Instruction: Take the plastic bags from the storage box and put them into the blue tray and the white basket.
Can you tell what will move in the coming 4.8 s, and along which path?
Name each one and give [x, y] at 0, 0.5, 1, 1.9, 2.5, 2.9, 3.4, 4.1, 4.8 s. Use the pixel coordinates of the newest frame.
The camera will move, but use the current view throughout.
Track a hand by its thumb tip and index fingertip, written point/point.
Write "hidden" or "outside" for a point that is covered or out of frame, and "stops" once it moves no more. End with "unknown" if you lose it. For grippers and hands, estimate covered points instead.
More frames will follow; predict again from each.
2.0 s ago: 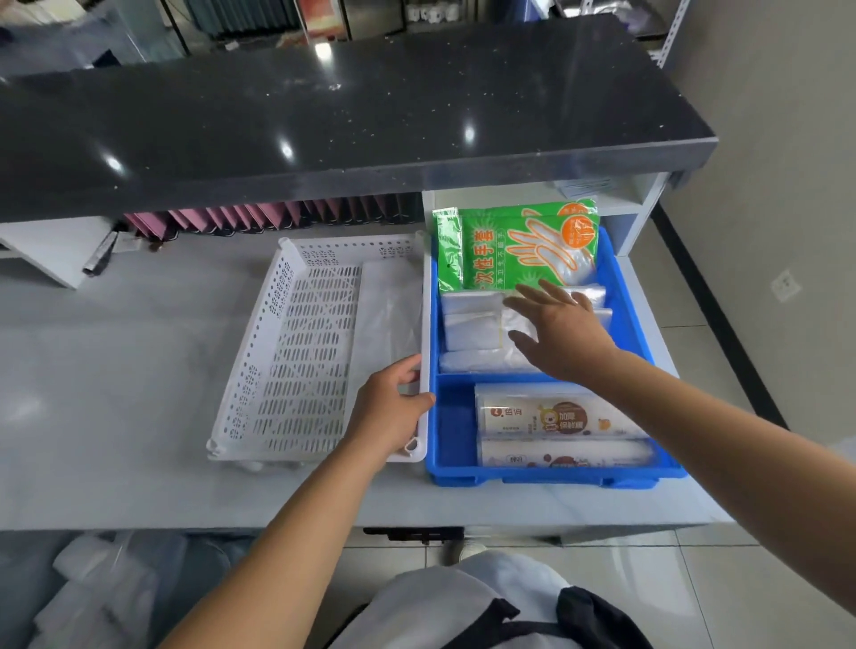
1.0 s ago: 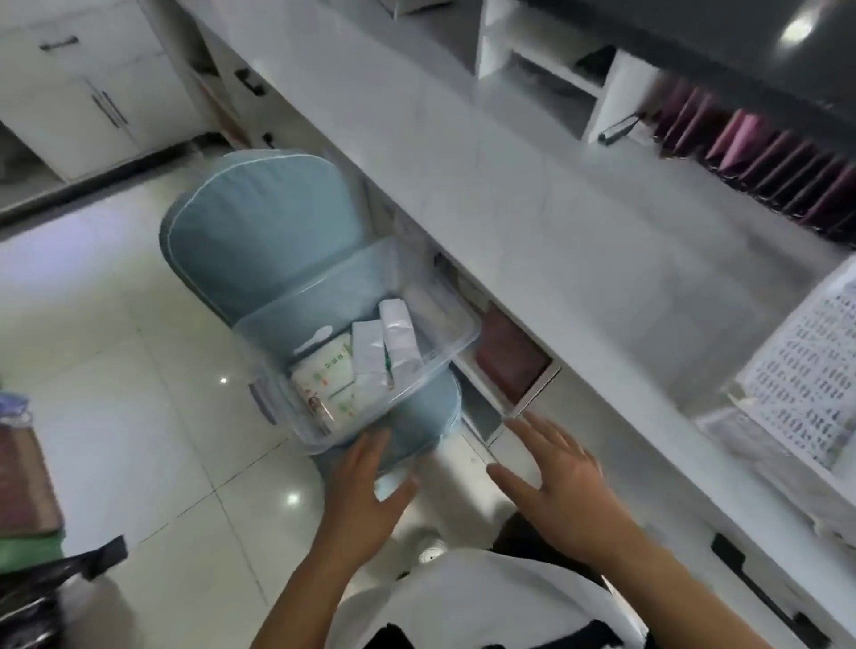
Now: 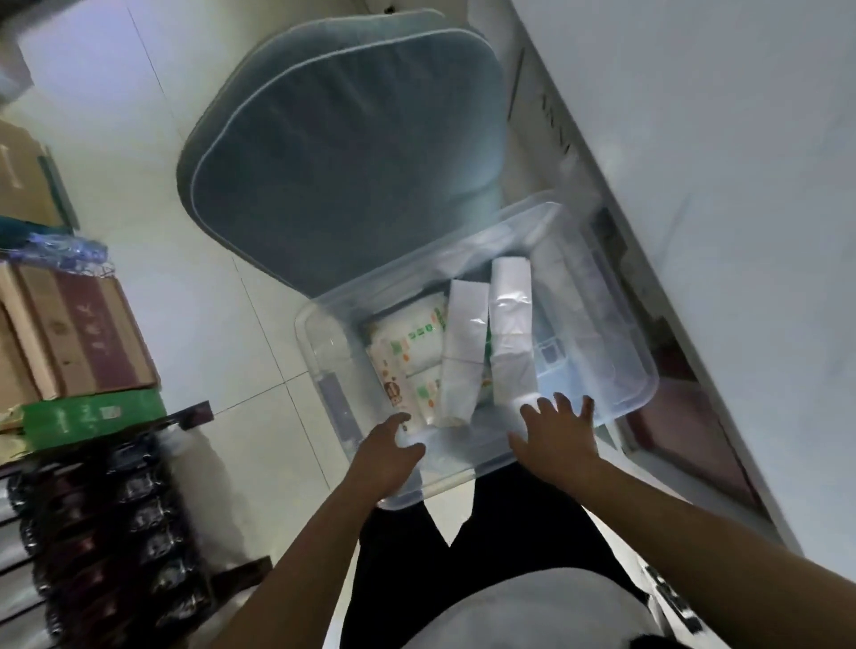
large banded bundle of white plastic bags: [464, 351] [462, 347] [462, 352] [429, 400] [411, 380] [358, 385] [428, 358] outside outside
banded bundle of white plastic bags: [512, 329] [512, 329] [512, 329] [505, 321] [502, 329] [496, 383] [843, 529] outside hidden
left hand: [425, 444]/[409, 412] [459, 372]/[446, 368] [455, 371]/[449, 360] [431, 448]/[426, 403] [412, 433]/[412, 387] [346, 459]/[363, 376] [374, 481]/[408, 339] outside outside
right hand: [507, 430]/[521, 413] [508, 405]/[520, 392] [509, 393]/[522, 383] [492, 337]/[522, 334] [482, 336]/[508, 332] [479, 381]/[498, 364] [834, 539]/[814, 483] outside outside

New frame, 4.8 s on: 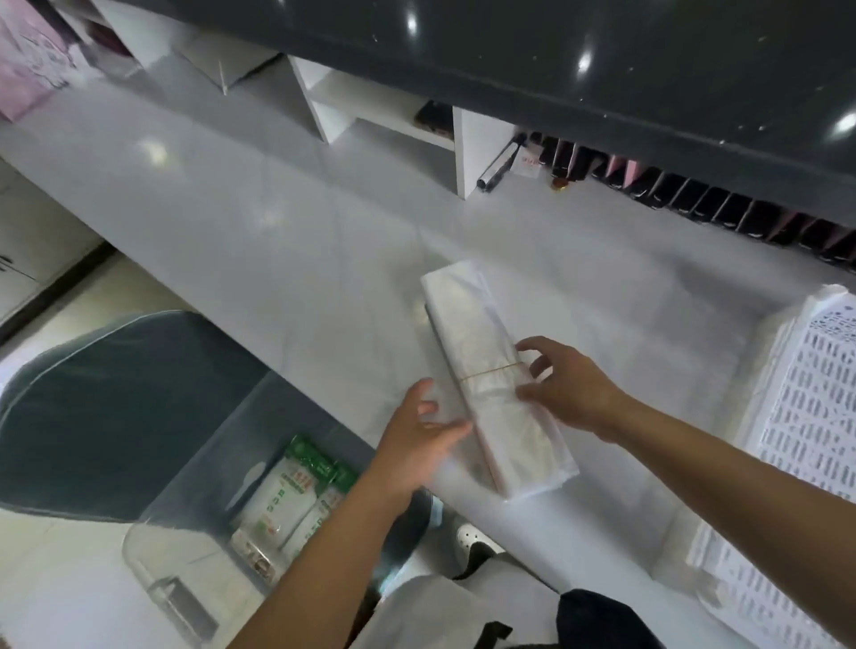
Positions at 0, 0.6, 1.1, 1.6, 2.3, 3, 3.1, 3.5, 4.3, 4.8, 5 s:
large banded bundle of white plastic bags: [495, 377] [498, 393] [605, 477] outside outside [800, 475] [800, 477] [799, 467] stops
left hand: [471, 416]/[437, 373] [490, 386]/[486, 381] [580, 499]/[596, 427] outside [777, 451]/[808, 406] [757, 442]/[773, 390] [756, 442]/[777, 391] [753, 442]/[779, 391] [566, 531]/[575, 482] outside outside
right hand: [516, 387]/[511, 350] [520, 421]/[515, 377] [606, 501]/[587, 456] outside outside [813, 490]/[830, 488] [814, 493]/[824, 492] [802, 492]/[837, 479] outside/[779, 587] outside outside

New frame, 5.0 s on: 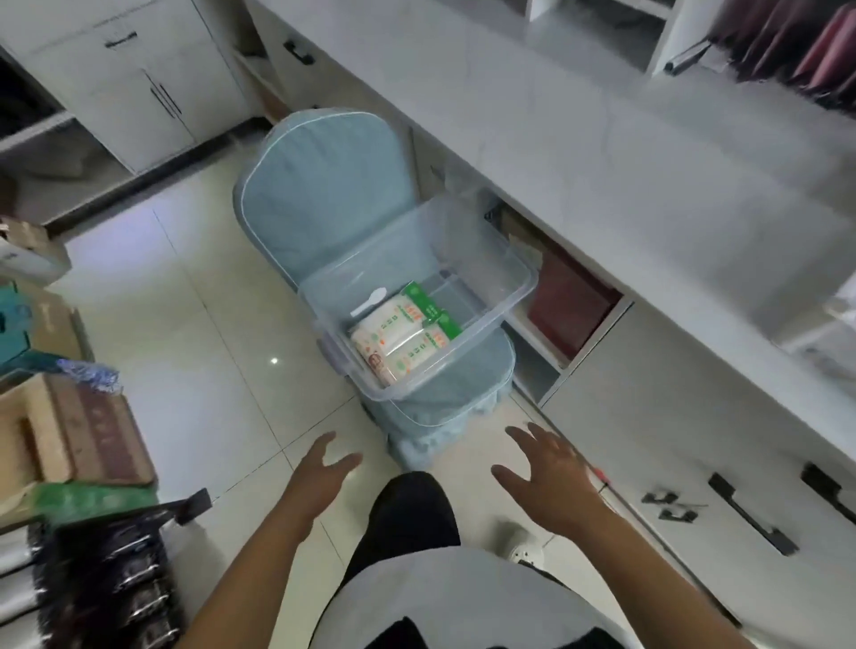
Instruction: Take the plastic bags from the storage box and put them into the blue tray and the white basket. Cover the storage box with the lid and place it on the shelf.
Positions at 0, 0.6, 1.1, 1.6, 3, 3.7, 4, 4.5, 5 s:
clear plastic storage box: [417, 297] [384, 280] [355, 295] [333, 330] outside outside hidden outside outside
left hand: [362, 453]/[338, 429] [339, 341]/[339, 342] [306, 356]/[301, 350] [235, 390]/[238, 393] [579, 485]/[556, 483] outside unknown
right hand: [494, 463]/[506, 426] [404, 416]/[427, 399] [397, 359]/[411, 349] [422, 260]/[441, 281] outside unknown

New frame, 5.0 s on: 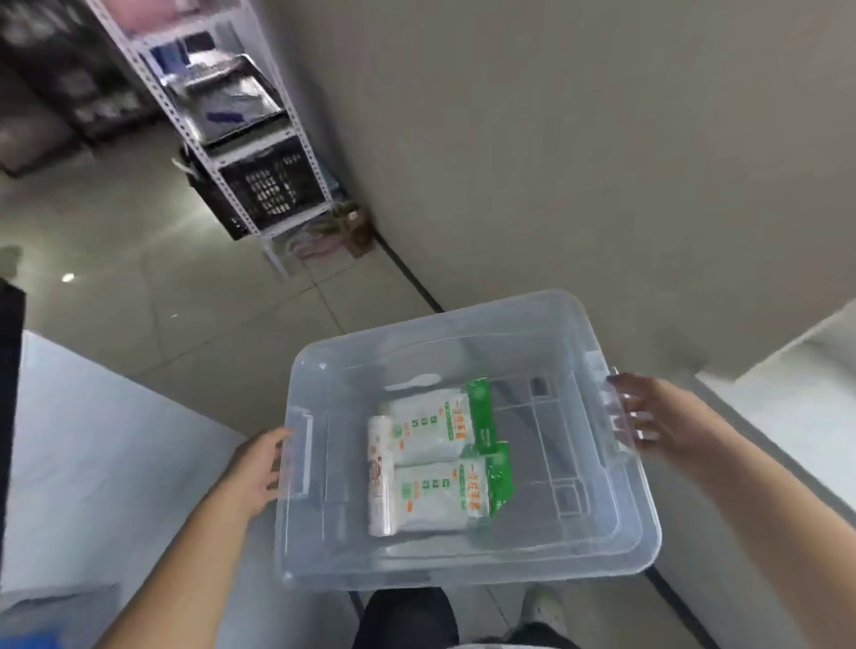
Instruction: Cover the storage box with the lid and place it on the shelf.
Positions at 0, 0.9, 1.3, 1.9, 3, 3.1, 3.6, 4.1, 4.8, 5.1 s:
clear plastic storage box: [461, 448] [257, 209] [163, 178] [56, 152] [115, 102] [120, 105] [163, 156] [192, 191] stops
clear plastic box lid: hidden hidden hidden hidden hidden hidden [228, 145] [228, 145] [231, 149] [204, 147]
left hand: [294, 431]/[296, 436] [172, 250]/[178, 262] [67, 223]/[73, 224] outside [86, 102]/[85, 105] [96, 106]/[95, 109] [168, 147]/[170, 150] [198, 178]/[194, 179] [225, 163]/[232, 158] [202, 157]/[209, 154]
right hand: [603, 381]/[598, 388] [322, 150]/[325, 157] [198, 123]/[206, 132] [93, 104]/[98, 108] [156, 96]/[166, 109] [157, 104]/[158, 109] [170, 165]/[172, 171] [204, 207]/[203, 208] [212, 215]/[206, 216] [210, 212]/[208, 216]

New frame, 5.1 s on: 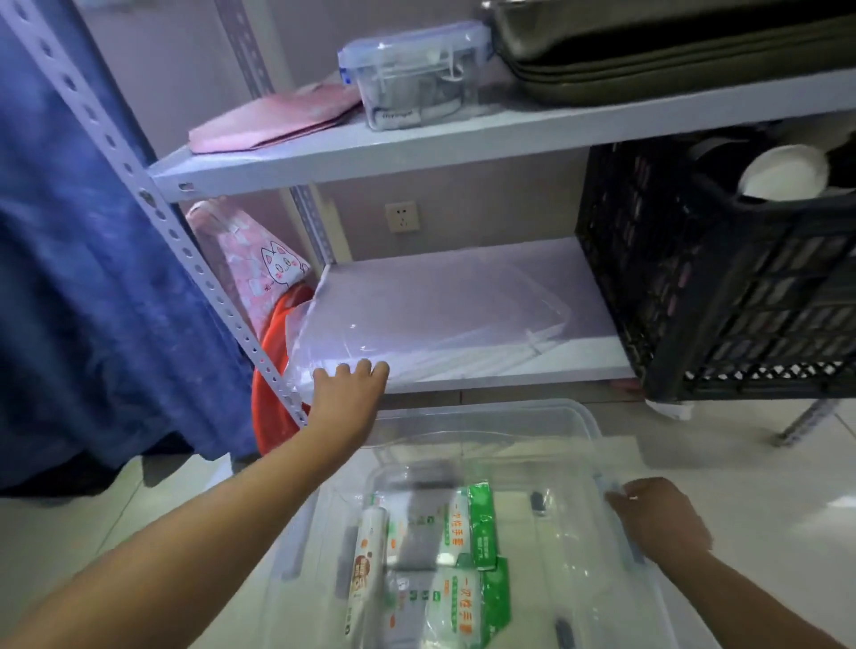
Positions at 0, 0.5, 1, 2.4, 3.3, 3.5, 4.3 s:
clear plastic box lid: [425, 321] [459, 268] [449, 475] [461, 536] [465, 530] [458, 534] [431, 530]
left hand: [351, 400]/[373, 369] [252, 123]/[232, 32] [279, 312]/[269, 279] [316, 503]/[305, 476] [403, 464]/[385, 423] [472, 523]/[460, 472] [473, 530]/[467, 484]
right hand: [609, 498]/[617, 517] [645, 345]/[673, 312] [652, 378]/[652, 360] [469, 548]/[464, 499] [475, 539]/[475, 490] [492, 522]/[500, 478] [592, 510]/[619, 515]

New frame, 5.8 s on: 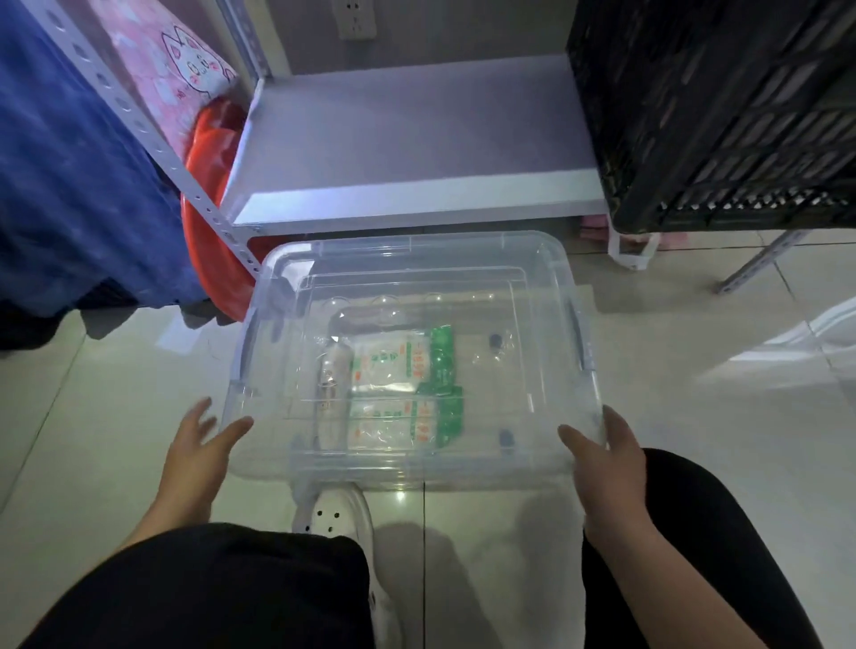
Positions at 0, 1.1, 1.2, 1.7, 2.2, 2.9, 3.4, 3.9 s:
clear plastic storage box: [415, 368] [572, 48] [560, 9] outside [461, 27] outside [416, 13] outside
clear plastic box lid: [415, 348] [459, 41] [456, 20] [475, 19] [431, 65] outside outside outside
left hand: [249, 416]/[221, 395] [59, 212]/[132, 202] [68, 200]/[135, 199] [98, 222]/[164, 200] [223, 290]/[193, 209] [247, 176]/[227, 117] [282, 47]/outside [300, 109]/outside
right hand: [562, 426]/[589, 400] outside outside outside [646, 243]/[690, 182] [575, 153]/[588, 97] [514, 60]/outside [508, 95]/outside

